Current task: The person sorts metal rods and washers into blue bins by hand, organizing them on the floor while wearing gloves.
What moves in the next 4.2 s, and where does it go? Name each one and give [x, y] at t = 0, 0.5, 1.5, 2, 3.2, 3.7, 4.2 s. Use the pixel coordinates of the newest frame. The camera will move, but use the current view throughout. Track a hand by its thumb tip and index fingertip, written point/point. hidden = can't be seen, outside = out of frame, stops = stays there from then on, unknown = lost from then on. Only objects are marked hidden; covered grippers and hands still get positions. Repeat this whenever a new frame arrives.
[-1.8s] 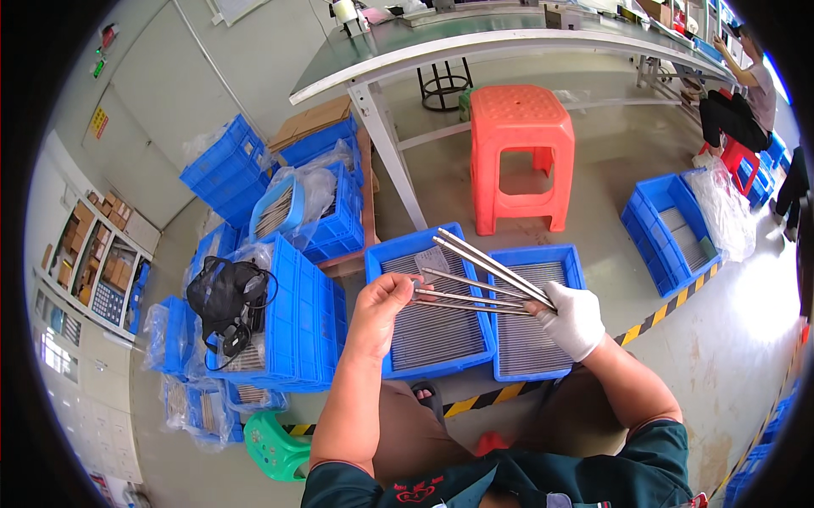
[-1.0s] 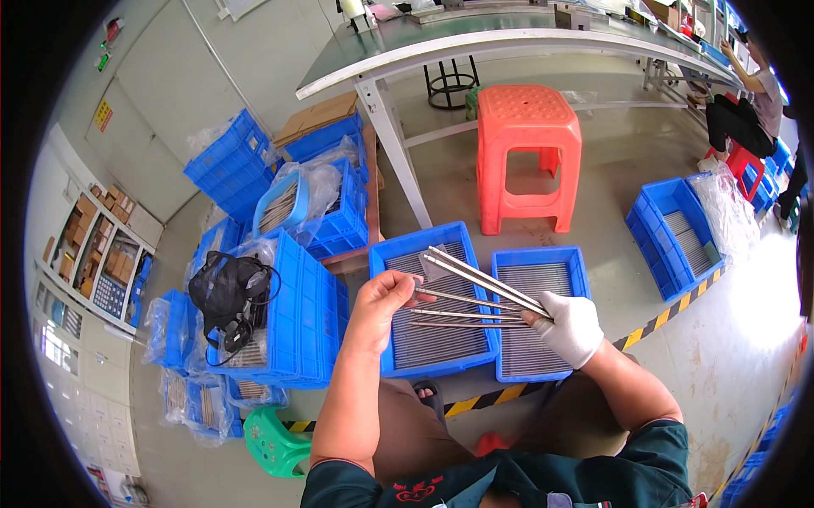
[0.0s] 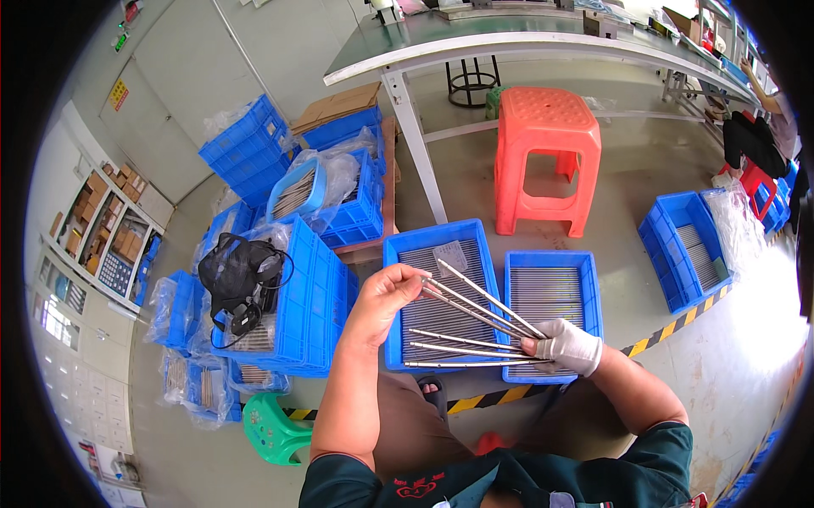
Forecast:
bundle of metal rods: [481, 325] [476, 330] [473, 333] [470, 342] [480, 322] [488, 291] [499, 268]
small metal ring gauge: [424, 281] [399, 269] [406, 273] [421, 287] hidden hidden [406, 273]
left hand: [418, 280]/[428, 274] [398, 277]/[406, 269] [409, 280]/[414, 271] [421, 291]/[426, 277] [497, 318]/[482, 313] [438, 303]/[444, 282] [401, 270]/[408, 267]
right hand: [521, 340]/[522, 353] [516, 345]/[519, 360] [510, 347]/[517, 359] [508, 354]/[517, 373] [520, 331]/[495, 371] [511, 323]/[516, 342] [529, 306]/[531, 310]

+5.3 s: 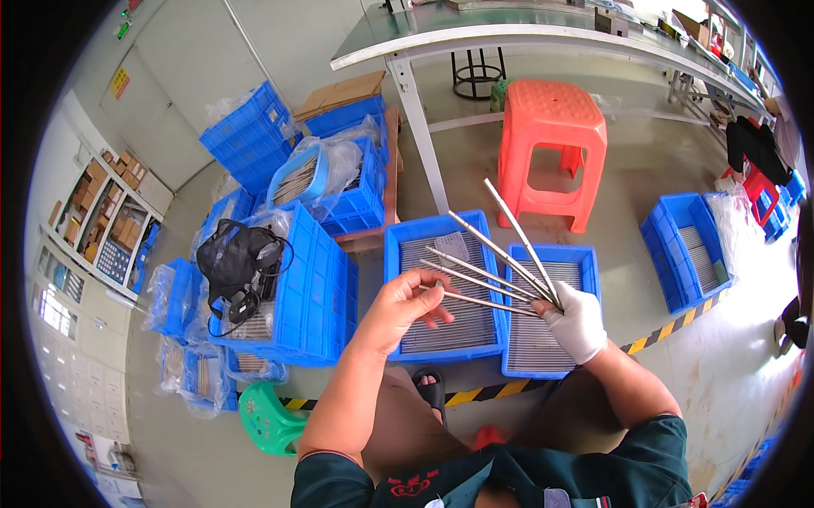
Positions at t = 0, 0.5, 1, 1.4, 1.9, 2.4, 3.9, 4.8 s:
bundle of metal rods: [500, 269] [497, 279] [498, 281] [497, 284] [475, 280] [515, 267] [520, 286] [525, 296]
small metal ring gauge: [439, 287] [419, 274] [424, 286] [423, 284] [412, 284] hidden hidden [465, 282]
left hand: [436, 285]/[445, 278] [409, 270]/[418, 275] [425, 289]/[424, 278] [424, 287]/[425, 281] [411, 283]/[415, 273] [439, 271]/[444, 267] [455, 257]/[460, 255] [466, 280]/[469, 274]
right hand: [537, 304]/[549, 302] [536, 312]/[551, 308] [538, 313]/[555, 311] [533, 316]/[551, 315] [515, 318]/[523, 315] [538, 311]/[552, 307] [560, 324]/[562, 318] [557, 327]/[570, 329]

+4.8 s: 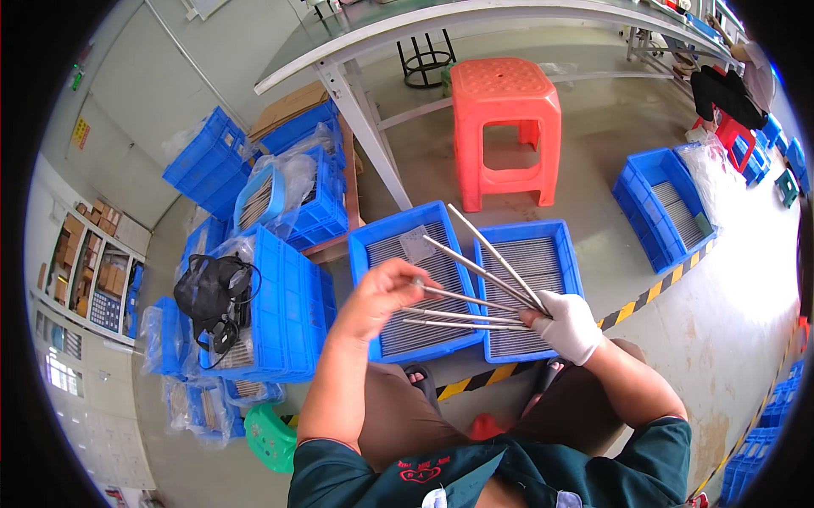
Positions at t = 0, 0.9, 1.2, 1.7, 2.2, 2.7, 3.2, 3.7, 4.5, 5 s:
bundle of metal rods: [486, 287] [465, 314] [459, 315] [460, 322] [457, 333] [454, 344] [526, 243] [541, 283] [507, 281] hidden
small metal ring gauge: [417, 283] [398, 273] [403, 284] [392, 279] [385, 264] [414, 290] [359, 266] [366, 290] [386, 286] [381, 293]
left hand: [417, 282]/[421, 274] [395, 276]/[409, 270] [399, 287]/[409, 275] [395, 283]/[403, 271] [375, 263]/[388, 263] [412, 293]/[422, 281] [347, 256]/[367, 255] [357, 279]/[372, 279] [382, 278]/[388, 282] [378, 287]/[382, 288]
right hand: [524, 314]/[539, 313] [510, 328]/[515, 343] [507, 332]/[513, 345] [503, 333]/[514, 349] [502, 341]/[515, 355] [498, 355]/[514, 370] [563, 281]/[574, 266] [560, 297]/[568, 290] [520, 280]/[527, 270] [519, 273]/[522, 270]

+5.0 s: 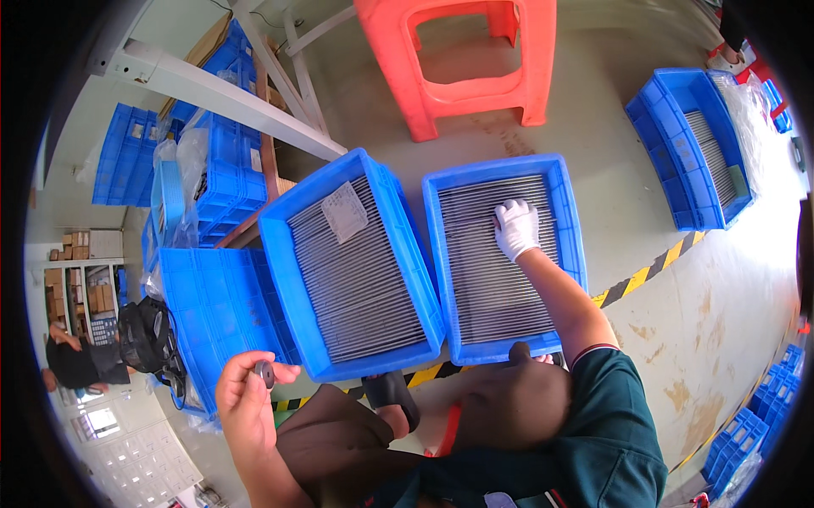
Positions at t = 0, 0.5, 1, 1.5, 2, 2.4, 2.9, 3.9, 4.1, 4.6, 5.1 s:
small metal ring gauge: [265, 373] [256, 398] [277, 375] [273, 377] [260, 396] [243, 406] [207, 416] [191, 402] [182, 377] [236, 362] [261, 380]
bundle of metal rods: hidden hidden hidden hidden hidden hidden hidden [363, 283] [330, 261] [377, 323] [386, 341]
left hand: [254, 375]/[268, 357] [248, 400]/[261, 377] [276, 385]/[280, 363] [275, 384]/[277, 362] [258, 401]/[262, 374] [238, 414]/[245, 385] [193, 420]/[207, 393] [181, 407]/[193, 390] [175, 383]/[185, 366] [213, 362]/[244, 352] [262, 389]/[266, 367]
right hand: [497, 220]/[502, 217] [510, 215]/[519, 200] [538, 190]/[552, 182] [545, 192]/[558, 180] [534, 201]/[553, 190] [514, 212]/[520, 193] [413, 298]/[409, 292] [384, 286]/[395, 270] [364, 286]/[397, 273] [449, 382]/[481, 375] [464, 389]/[499, 386]

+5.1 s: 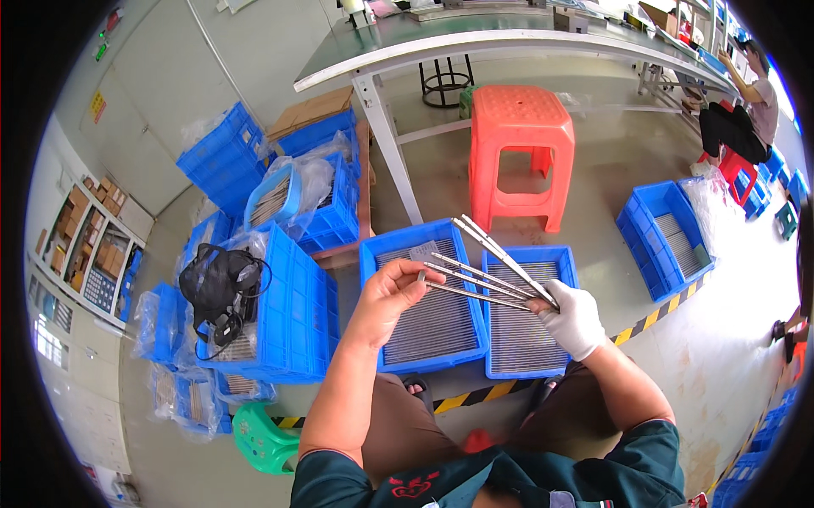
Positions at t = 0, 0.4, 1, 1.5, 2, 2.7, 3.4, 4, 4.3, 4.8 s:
small metal ring gauge: [422, 278] [409, 272] [399, 277] [408, 278] [406, 282] [407, 281] [401, 283] [402, 284] [404, 287] [396, 283]
bundle of metal rods: [496, 273] [482, 278] [481, 279] [474, 288] [471, 292] [469, 292] [461, 315] [453, 336] stops
left hand: [424, 281]/[428, 272] [402, 270]/[413, 268] [396, 276]/[402, 272] [403, 277]/[409, 280] [404, 283]/[406, 276] [401, 279]/[404, 277] [403, 284]/[406, 278] [398, 283]/[409, 280] [403, 289]/[409, 285] [392, 282]/[402, 274]
right hand: [532, 302]/[548, 302] [522, 304]/[543, 304] [520, 303]/[540, 304] [518, 312]/[535, 308] [508, 314]/[527, 313] [511, 316]/[520, 312] [498, 331]/[510, 330] [489, 355]/[505, 378] stops

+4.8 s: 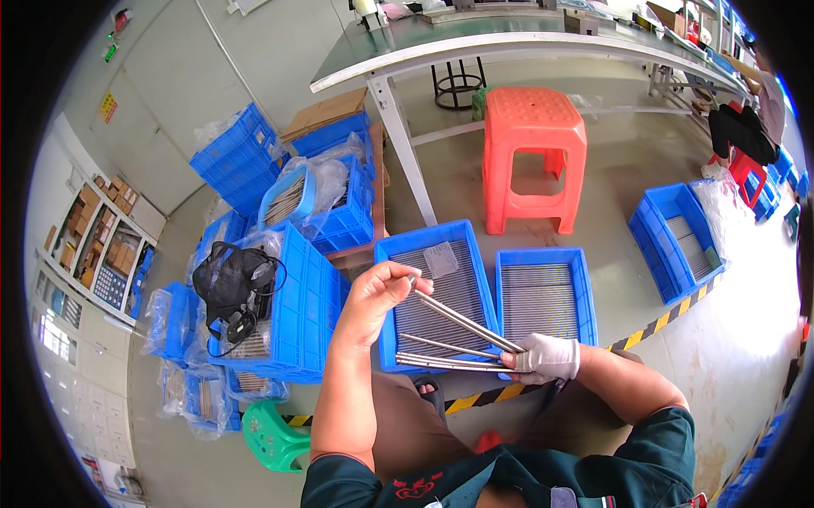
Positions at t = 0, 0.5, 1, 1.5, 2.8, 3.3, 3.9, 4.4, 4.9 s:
small metal ring gauge: [412, 282] [415, 288] [390, 277] hidden [413, 280] [411, 282] [404, 286] [410, 287] [407, 292]
bundle of metal rods: [464, 338] [468, 338] [480, 295] [478, 305] [500, 261] [491, 276] [489, 281] [482, 287] [479, 288]
left hand: [408, 281]/[418, 274] [416, 291]/[420, 281] [387, 269]/[390, 263] [510, 323]/[508, 322] [409, 278]/[416, 274] [404, 282]/[417, 276] [406, 288]/[410, 284] [403, 285]/[413, 285] [408, 294]/[412, 281]
right hand: [498, 356]/[516, 379] [496, 355]/[514, 374] [507, 339]/[512, 359] [486, 350]/[492, 333] [523, 301]/[528, 300] [519, 314]/[536, 312] [521, 315]/[540, 312] [518, 317]/[536, 314] [515, 319]/[533, 316]

